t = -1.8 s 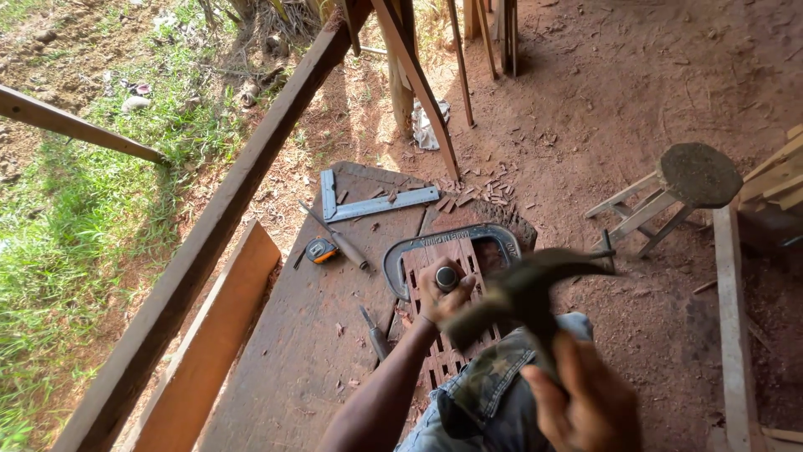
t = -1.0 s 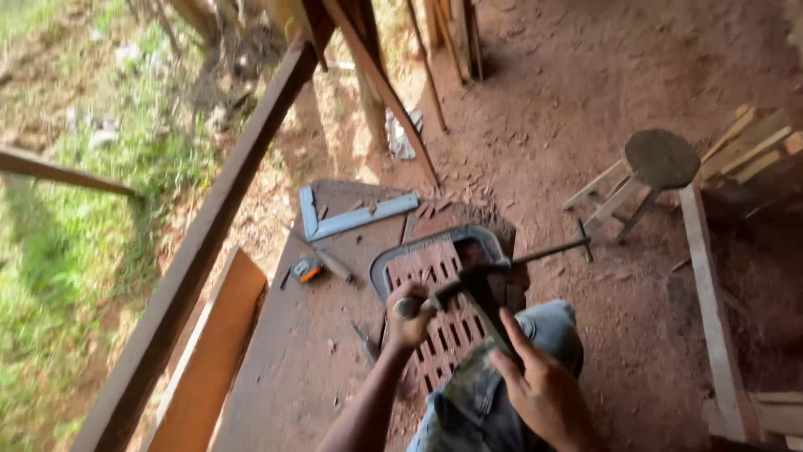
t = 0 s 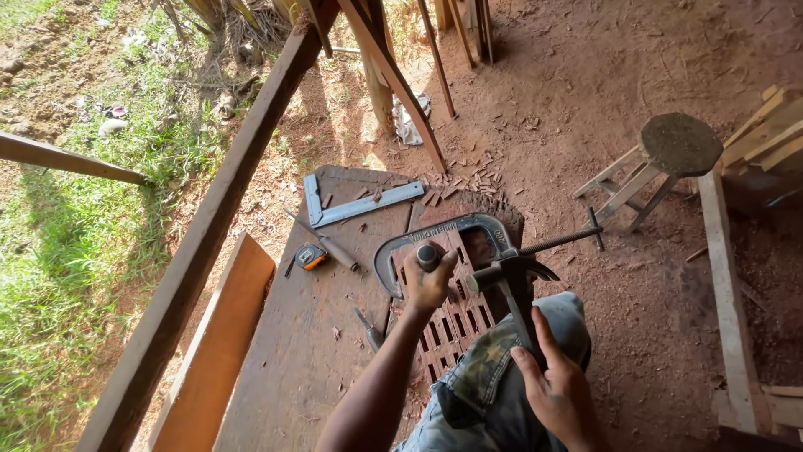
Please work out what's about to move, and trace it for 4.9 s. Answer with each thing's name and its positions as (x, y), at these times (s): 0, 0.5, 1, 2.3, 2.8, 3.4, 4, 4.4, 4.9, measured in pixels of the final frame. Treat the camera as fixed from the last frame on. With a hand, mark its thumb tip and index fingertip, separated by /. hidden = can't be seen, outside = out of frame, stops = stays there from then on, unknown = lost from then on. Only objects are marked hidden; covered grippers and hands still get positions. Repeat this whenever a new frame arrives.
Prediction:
claw hammer: (518, 300) (518, 299) (527, 324) (593, 340) (520, 297) (528, 300) stops
wide chisel with black handle: (432, 264) (438, 264) (443, 287) (451, 284) (416, 281) (374, 382) (339, 385) stops
narrow chisel with wooden handle: (374, 335) (374, 335) (374, 335) (374, 335) (374, 335) (374, 335) (370, 351) (331, 283) (409, 267)
left hand: (455, 253)/(448, 262) (461, 262)/(451, 271) (469, 277)/(459, 284) (470, 274)/(460, 281) (432, 263)/(419, 278) (388, 394)/(393, 389) (383, 364)/(397, 345) (392, 268)/(387, 260) (455, 267)/(448, 260)
right hand: (516, 356)/(537, 311) (516, 357)/(536, 311) (521, 371)/(521, 329) (565, 377)/(614, 332) (523, 342)/(538, 299) (527, 350)/(546, 305) (525, 352)/(540, 309) (521, 355)/(537, 309) (527, 358)/(541, 312)

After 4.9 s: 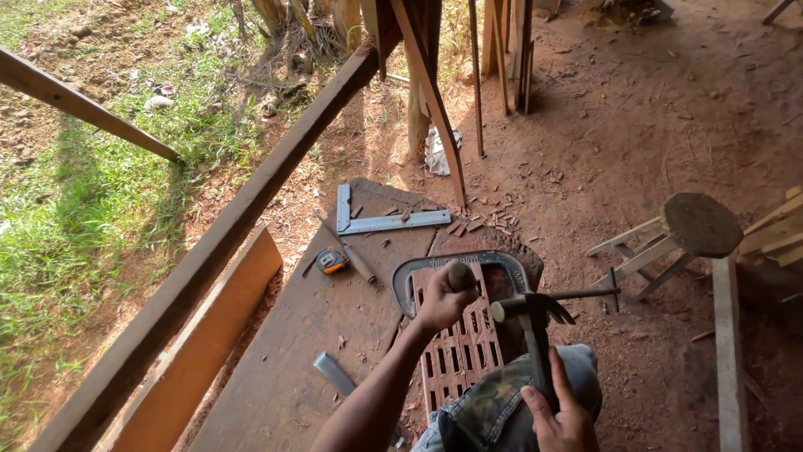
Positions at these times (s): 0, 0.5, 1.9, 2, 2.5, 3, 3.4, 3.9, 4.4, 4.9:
claw hammer: (536, 342) (538, 342) (563, 341) (558, 340) (552, 344) (543, 348) (539, 349) (541, 346) (539, 346) (523, 324)
narrow chisel with wooden handle: (457, 284) (466, 281) (477, 296) (464, 259) (463, 267) (462, 281) (454, 276) (451, 280) (475, 294) (475, 301)
left hand: (474, 294)/(469, 286) (476, 291)/(475, 279) (493, 308)/(480, 311) (481, 251)/(474, 265) (451, 243)/(459, 249) (479, 281)/(459, 268) (472, 266)/(462, 256) (478, 284)/(469, 290) (514, 309)/(494, 312) (515, 314)/(518, 295)
right hand: (530, 397)/(550, 354) (530, 396)/(555, 352) (546, 390)/(576, 355) (540, 387)/(570, 355) (537, 391)/(566, 357) (528, 395)/(556, 357) (528, 397)/(557, 358) (529, 396)/(558, 357) (528, 395)/(556, 355) (526, 362)/(527, 325)

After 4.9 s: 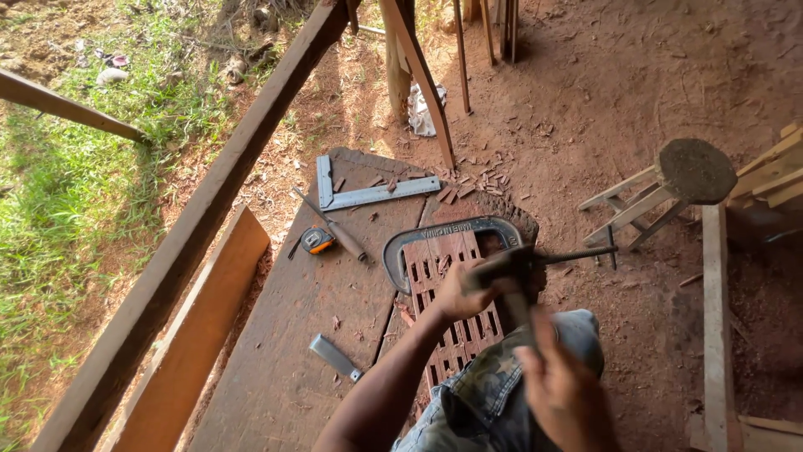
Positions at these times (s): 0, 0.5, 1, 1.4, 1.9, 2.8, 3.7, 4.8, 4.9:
claw hammer: (519, 301) (581, 309) (555, 307) (559, 312) (550, 315) (549, 318) (547, 323) (545, 325) (540, 325)
narrow chisel with wooden handle: (468, 286) (468, 285) (461, 275) (472, 346) (430, 227) (450, 242) (457, 253) (413, 244) (417, 257)
left hand: (509, 288)/(510, 265) (500, 285)/(482, 289) (472, 280)/(462, 287) (495, 349)/(488, 344) (446, 207)/(436, 210) (466, 215)/(455, 223) (483, 237)/(470, 250) (439, 240)/(428, 220) (447, 256)/(432, 228)
right hand: (523, 341)/(523, 304) (553, 362)/(566, 339) (544, 363)/(567, 324) (549, 362)/(572, 327) (542, 370)/(565, 330) (541, 372)/(566, 333) (539, 379)/(562, 337) stops

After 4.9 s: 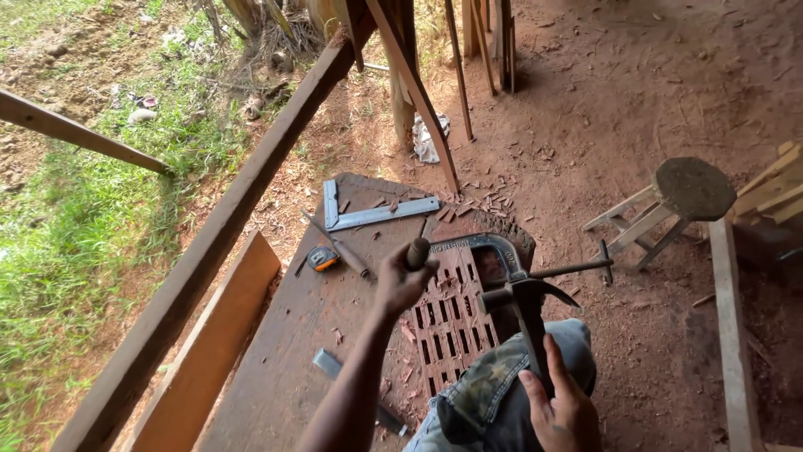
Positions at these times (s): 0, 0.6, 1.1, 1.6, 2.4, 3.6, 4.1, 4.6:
claw hammer: (531, 328) (530, 326) (531, 328) (541, 329) (547, 328) (692, 404) (525, 298) (500, 319)
narrow chisel with wooden handle: (413, 266) (459, 278) (465, 281) (479, 286) (448, 286) (468, 287) (464, 293) (461, 300)
left hand: (440, 264)/(427, 240) (487, 274)/(475, 282) (493, 279)/(489, 273) (518, 290)/(499, 291) (475, 287)/(465, 290) (494, 299)/(480, 293) (491, 292)/(491, 280) (489, 303)/(490, 289)
right hand: (527, 380)/(550, 338) (525, 377)/(547, 335) (526, 376)/(548, 336) (531, 379)/(556, 337) (535, 373)/(562, 338) (708, 364)/(718, 336) (534, 342)/(550, 296) (508, 364)/(519, 316)

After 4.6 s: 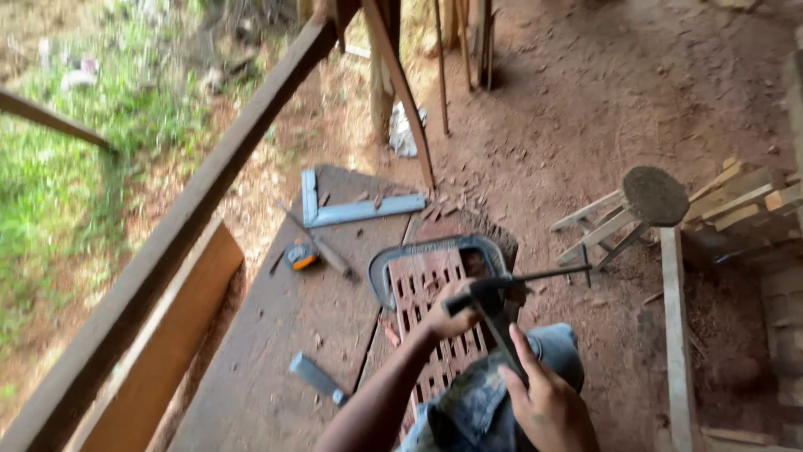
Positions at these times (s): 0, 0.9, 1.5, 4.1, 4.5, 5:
claw hammer: (499, 329) (541, 339) (527, 343) (567, 317) (517, 327) (539, 346)
narrow chisel with wooden handle: (457, 305) (455, 263) (472, 286) (480, 296) (471, 311) (469, 306)
left hand: (486, 310)/(487, 295) (472, 233)/(466, 237) (496, 278)/(491, 270) (500, 301)/(492, 294) (488, 306)/(481, 300) (505, 300)/(493, 300)
right hand: (506, 374)/(519, 327) (531, 392)/(553, 354) (520, 392)/(541, 355) (573, 385)/(585, 340) (515, 382)/(529, 343) (528, 398)/(550, 358)

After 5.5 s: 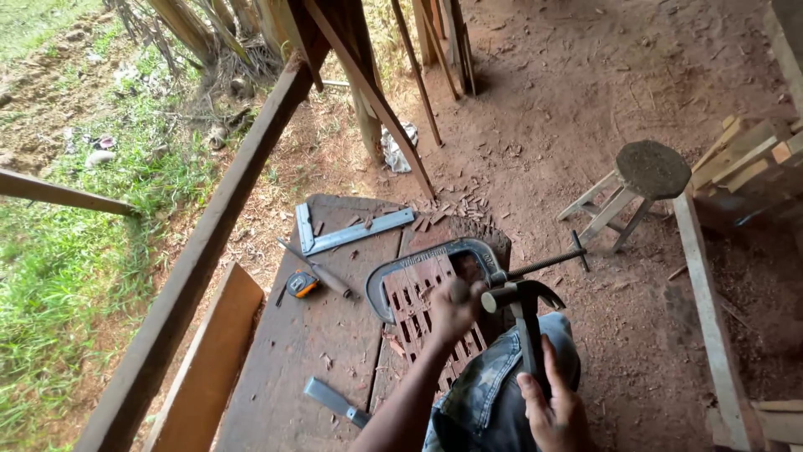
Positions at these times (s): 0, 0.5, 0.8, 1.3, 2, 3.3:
claw hammer: (528, 330) (533, 331) (529, 333) (529, 337) (537, 339) (560, 366)
narrow chisel with wooden handle: (457, 299) (448, 273) (413, 262) (433, 280) (435, 276) (427, 258)
left hand: (476, 287)/(466, 295) (467, 260)/(457, 264) (430, 265)/(424, 238) (457, 271)/(446, 264) (459, 277)/(449, 278) (439, 243)/(435, 248)
right hand: (526, 382)/(544, 339) (530, 386)/(549, 345) (529, 387)/(545, 346) (528, 387)/(547, 347) (533, 397)/(552, 353) (555, 420)/(575, 366)

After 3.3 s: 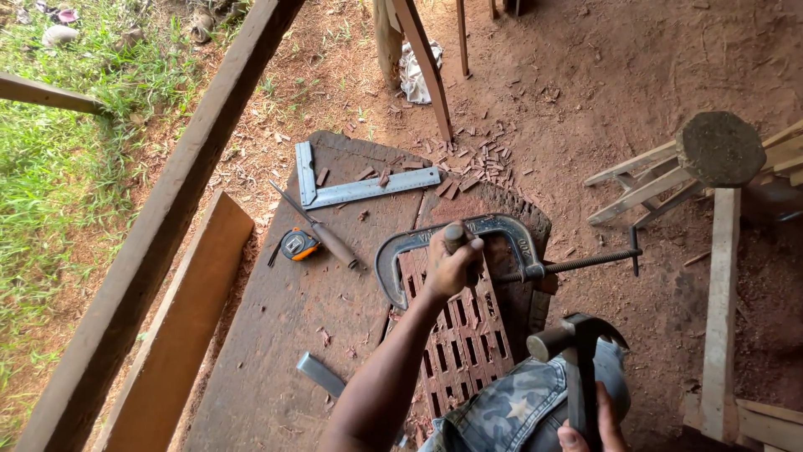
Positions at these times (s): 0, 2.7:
narrow chisel with wooden handle: (463, 259) (501, 332)
left hand: (482, 243)/(474, 247) (539, 358)/(517, 339)

